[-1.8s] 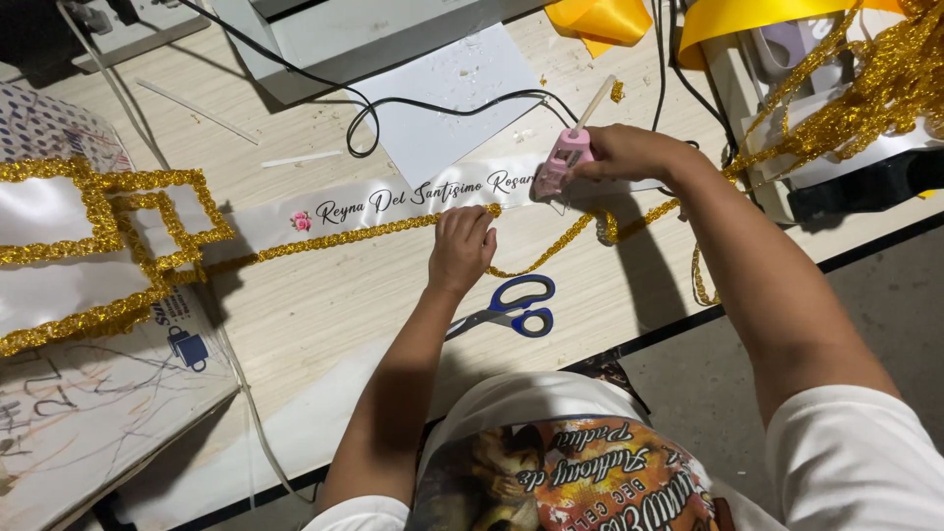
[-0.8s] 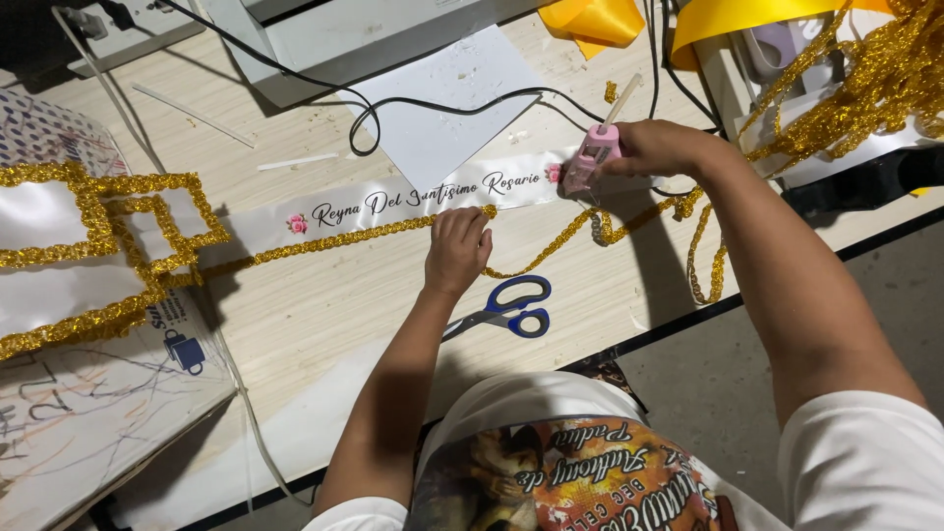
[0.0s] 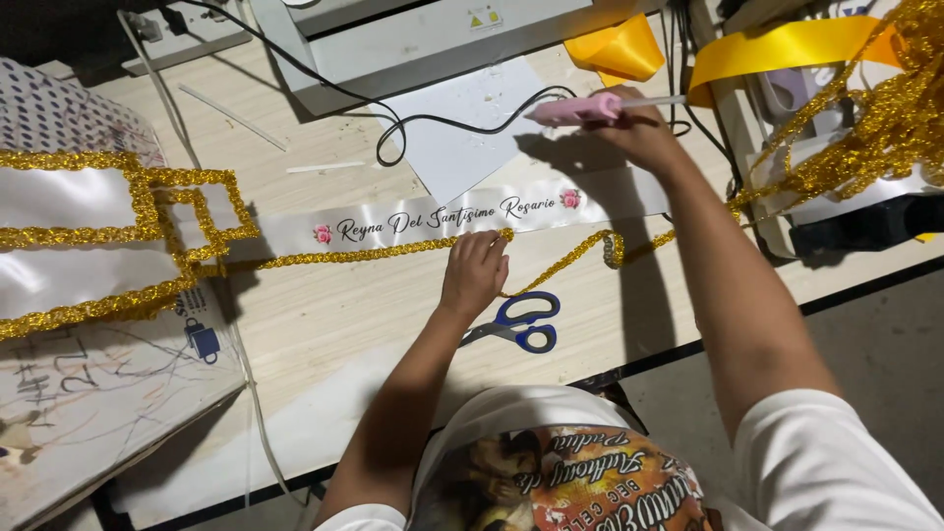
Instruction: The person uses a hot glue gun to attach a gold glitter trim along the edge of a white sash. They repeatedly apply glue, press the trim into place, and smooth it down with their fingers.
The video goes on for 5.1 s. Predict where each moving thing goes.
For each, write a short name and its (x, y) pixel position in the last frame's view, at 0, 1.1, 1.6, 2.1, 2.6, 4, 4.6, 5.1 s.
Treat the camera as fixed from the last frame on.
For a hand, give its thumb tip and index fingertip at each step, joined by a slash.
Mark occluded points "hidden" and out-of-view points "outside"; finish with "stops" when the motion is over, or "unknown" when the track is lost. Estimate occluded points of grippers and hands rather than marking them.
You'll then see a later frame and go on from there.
pink hot glue gun: (581, 111) (555, 134) stops
right hand: (582, 129)/(583, 115) (522, 261)/(519, 262) (527, 284)/(527, 284) (602, 243)/(602, 246) (611, 231)/(614, 232) (611, 230)/(607, 219) (558, 252)/(559, 235) (558, 257)/(555, 233)

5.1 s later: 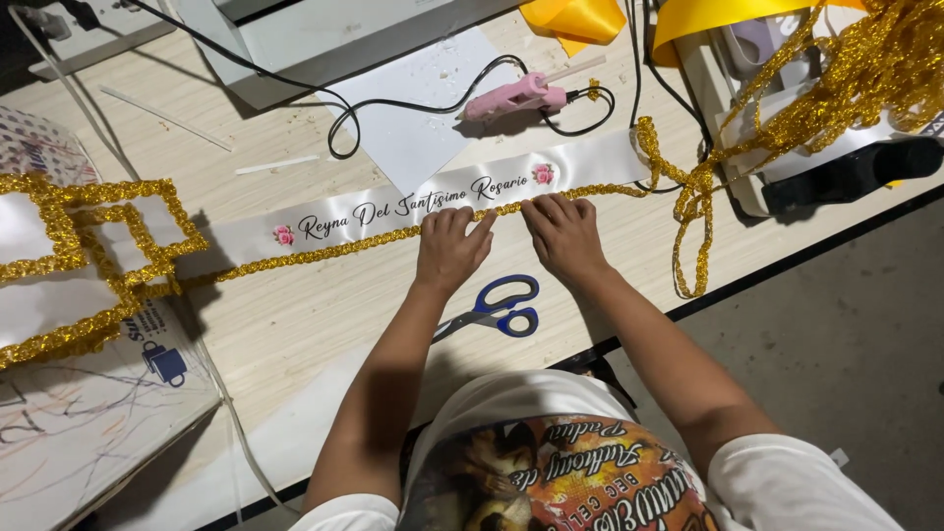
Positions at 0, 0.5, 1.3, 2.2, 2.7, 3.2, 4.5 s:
left hand: (487, 235)/(491, 211) (486, 236)/(491, 214) (471, 222)/(460, 216) (485, 226)/(488, 215) (492, 241)/(502, 219) stops
right hand: (531, 226)/(526, 202) (567, 226)/(564, 199) (563, 224)/(565, 195) (575, 215)/(572, 195) (598, 192)/(597, 181) (522, 238)/(518, 218) (522, 237)/(521, 219)

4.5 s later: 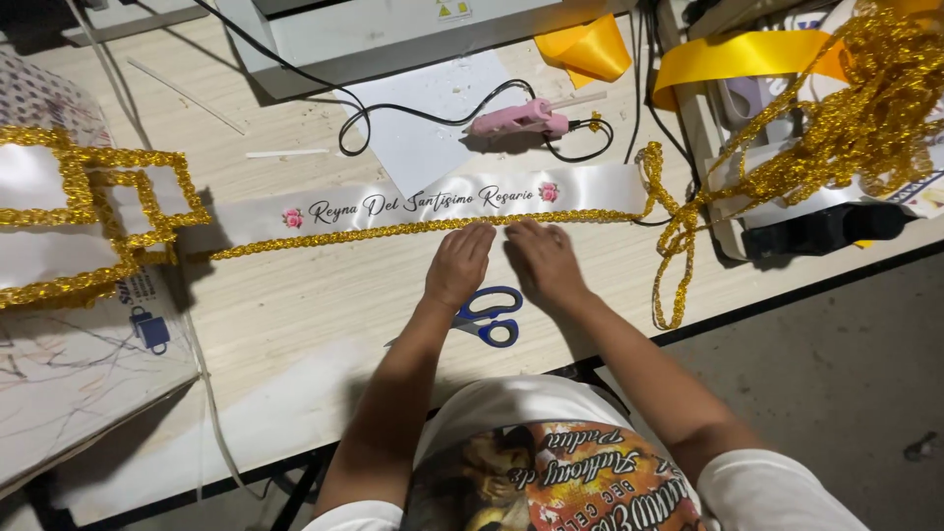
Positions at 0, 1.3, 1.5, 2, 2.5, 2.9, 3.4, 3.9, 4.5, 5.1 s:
white printed satin sash: (428, 202) (428, 202) (428, 202) (428, 202) (428, 202) (444, 199) (474, 202) (471, 201) (471, 201) (490, 198)
gold glitter trim: (497, 221) (497, 223) (495, 224) (495, 222) (495, 219) (512, 219) (542, 220) (543, 221) (537, 220) (558, 223)
left hand: (483, 250)/(491, 227) (482, 252)/(490, 230) (481, 251)/(488, 229) (484, 251)/(489, 230) (477, 250)/(484, 228) (424, 223)/(418, 219) (399, 257)/(388, 237) (401, 257)/(393, 235) (401, 256)/(393, 234) (409, 252)/(406, 228)
right hand: (513, 246)/(514, 229) (562, 242)/(560, 221) (566, 234)/(563, 223) (515, 237)/(511, 226) (563, 241)/(559, 217) (583, 235)/(583, 216) (611, 224)/(614, 209) (519, 249)/(518, 234) (472, 250)/(464, 229) (508, 236)/(499, 226)

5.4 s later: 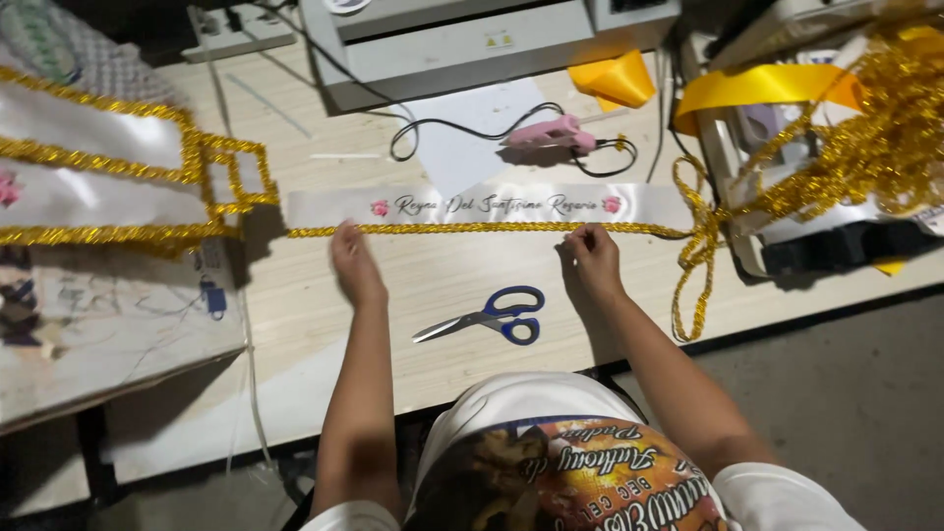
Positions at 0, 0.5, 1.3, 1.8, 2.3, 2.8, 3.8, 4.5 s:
pink hot glue gun: (550, 136) (550, 136) (550, 136) (550, 136) (550, 136) (550, 136) (522, 130) (578, 117)
white printed satin sash: (493, 204) (487, 194) (386, 200) (383, 201) (388, 187) (379, 183) stops
gold glitter trim: (555, 227) (550, 217) (458, 223) (454, 222) (459, 206) stops
left hand: (361, 230)/(355, 220) (380, 213)/(388, 222) (269, 212)/(279, 221) (297, 274)/(304, 264) (492, 226)/(497, 205) (494, 214)/(491, 201) (490, 231)/(493, 219) (493, 230)/(494, 214)
right hand: (568, 236)/(574, 235) (599, 251)/(594, 241) (562, 244)/(561, 220) (554, 234)/(555, 216) (592, 220)/(600, 205) (541, 261)/(549, 258) (554, 149)/(559, 134) (601, 151)/(590, 132)

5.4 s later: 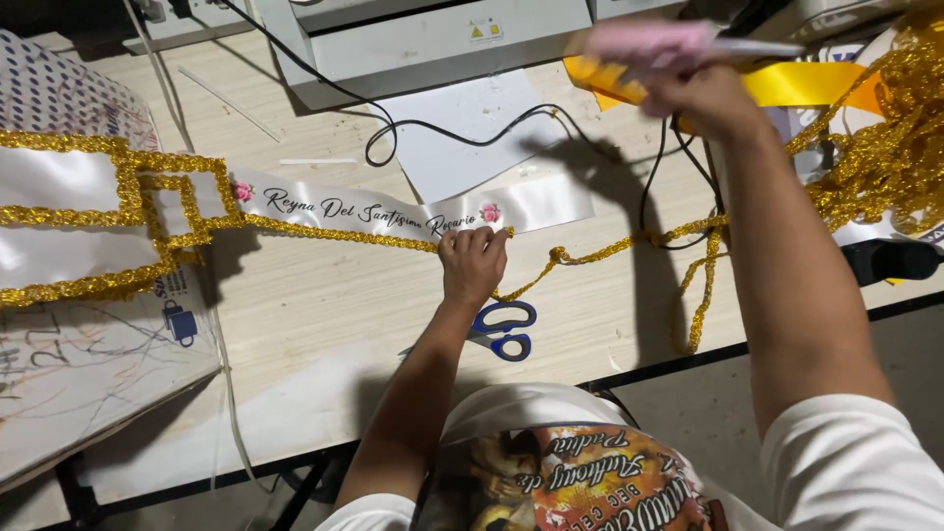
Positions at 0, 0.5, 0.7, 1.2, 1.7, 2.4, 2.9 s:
pink hot glue gun: (652, 47) (545, 194) (543, 194) (536, 194) (544, 192) (575, 186) (594, 182)
right hand: (641, 84)/(641, 62) (559, 206)/(553, 198) (556, 206)/(551, 198) (547, 205)/(547, 195) (556, 203)/(556, 193) (592, 194)/(590, 184) (603, 196)/(603, 179)

